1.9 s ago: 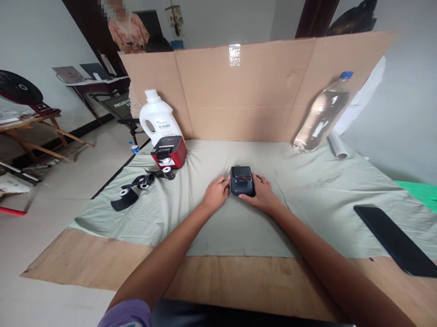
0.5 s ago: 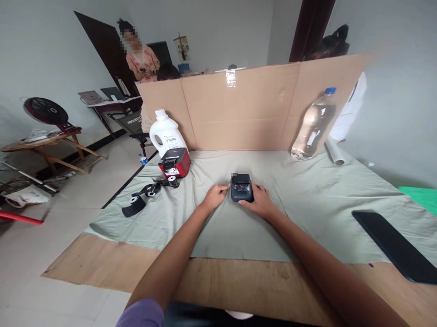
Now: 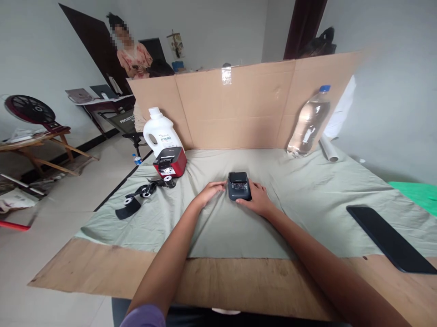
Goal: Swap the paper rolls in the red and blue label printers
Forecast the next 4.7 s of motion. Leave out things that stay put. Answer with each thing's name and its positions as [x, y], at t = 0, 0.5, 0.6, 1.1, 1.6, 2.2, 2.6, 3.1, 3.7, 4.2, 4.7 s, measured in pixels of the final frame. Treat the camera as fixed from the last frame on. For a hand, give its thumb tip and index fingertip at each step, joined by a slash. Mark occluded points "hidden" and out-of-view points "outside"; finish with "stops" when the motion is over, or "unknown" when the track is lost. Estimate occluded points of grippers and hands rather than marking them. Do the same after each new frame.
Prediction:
dark blue label printer: [239, 187] [238, 186] [239, 185] [238, 183] [239, 184] [239, 185] [240, 183] [235, 179] [238, 183] stops
nearly empty black paper roll: hidden hidden hidden hidden hidden [238, 177] [170, 184] [162, 193] stops
black paper roll with white core: [169, 182] [169, 182] [169, 182] [169, 182] [169, 182] [169, 182] [169, 182] [169, 182] [172, 176] [216, 174] [220, 184]
left hand: [223, 189]/[229, 183] [224, 187]/[229, 174] [225, 183]/[229, 171] [236, 174]/[237, 176] [239, 184]/[240, 178] [241, 180]/[241, 173] [175, 185]/[171, 179] [165, 197]/[163, 191] [163, 200]/[152, 185] [189, 196]/[179, 180] unknown
right hand: [237, 200]/[243, 180] [237, 200]/[243, 180] [237, 200]/[243, 181] [238, 200]/[245, 180] [238, 199]/[245, 179] [238, 198]/[245, 179] [239, 197]/[245, 179] [221, 186]/[221, 178] [169, 179]/[168, 175] [215, 173]/[216, 174] [218, 188]/[220, 187]

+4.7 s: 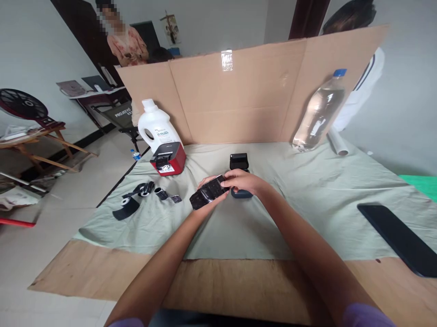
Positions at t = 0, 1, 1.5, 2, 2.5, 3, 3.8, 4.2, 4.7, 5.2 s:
black paper roll with white core: [222, 183] [239, 175] [239, 175] [240, 178] hidden hidden hidden hidden hidden hidden
right hand: [220, 187]/[221, 186] [242, 174]/[238, 169] [241, 172]/[240, 170] [244, 162]/[244, 160] [243, 175]/[243, 166] [242, 177]/[243, 170] [242, 176]/[243, 169] [245, 177]/[244, 168] stops

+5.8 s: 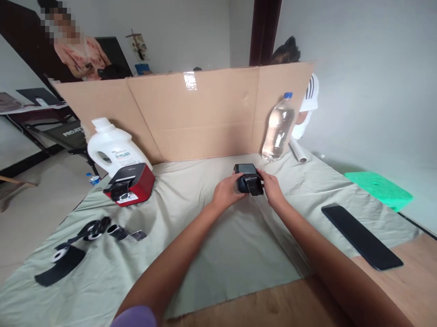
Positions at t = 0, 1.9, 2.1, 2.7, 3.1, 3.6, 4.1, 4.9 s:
dark blue label printer: [247, 179] [272, 170] stops
red and black label printer: [130, 184] [136, 180] [164, 172] [208, 204] stops
left hand: [246, 195]/[243, 174] [116, 180]/[121, 176] [144, 175]/[149, 167] [190, 217]/[190, 200] [182, 217]/[188, 202] [156, 250]/[162, 231] [156, 255]/[164, 244] [189, 204]/[193, 195]

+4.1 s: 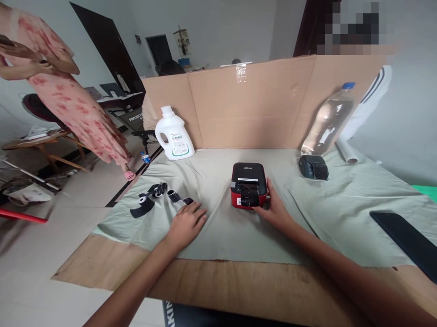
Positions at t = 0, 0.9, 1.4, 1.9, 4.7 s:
red and black label printer: [249, 185] [248, 186] [248, 187] [247, 189] [236, 181]
nearly empty black paper roll: [173, 195] [173, 195] [173, 195] [173, 195] [192, 177]
black paper roll with long tail: hidden hidden [249, 181] [238, 160] [185, 180]
left hand: [204, 215]/[208, 210] [233, 182]/[233, 176] stops
right hand: [253, 204]/[267, 176] [253, 204]/[268, 175] [251, 177]/[246, 179] [215, 171]/[212, 166] [188, 177]/[192, 172]

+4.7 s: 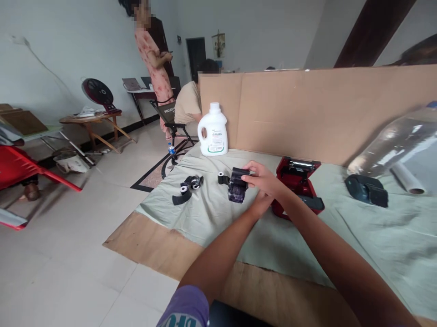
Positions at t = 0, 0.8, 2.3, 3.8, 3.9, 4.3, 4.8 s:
red and black label printer: [298, 191] [308, 196] [301, 197] [298, 197] [299, 197] [262, 173] [224, 158]
nearly empty black paper roll: [240, 176] [293, 193] hidden hidden hidden hidden hidden
right hand: [241, 176]/[243, 172] [295, 187]/[292, 185] [319, 193]/[312, 181] [322, 207]/[317, 188] [320, 213]/[316, 191] [266, 188]/[275, 166] unknown

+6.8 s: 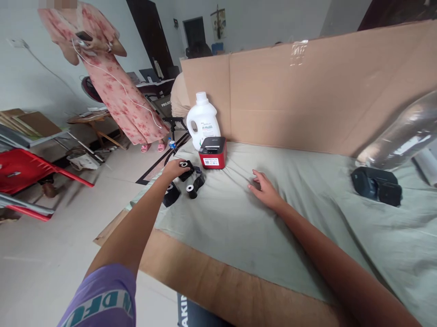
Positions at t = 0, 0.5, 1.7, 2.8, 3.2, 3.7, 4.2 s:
dark blue label printer: [376, 185] [376, 185] [365, 184] [274, 202] stops
left hand: [189, 168]/[185, 162] [180, 158]/[175, 152] [358, 185]/[358, 177] [267, 217]/[268, 195] [269, 222]/[268, 193] [268, 222]/[263, 192] [269, 222]/[263, 191]

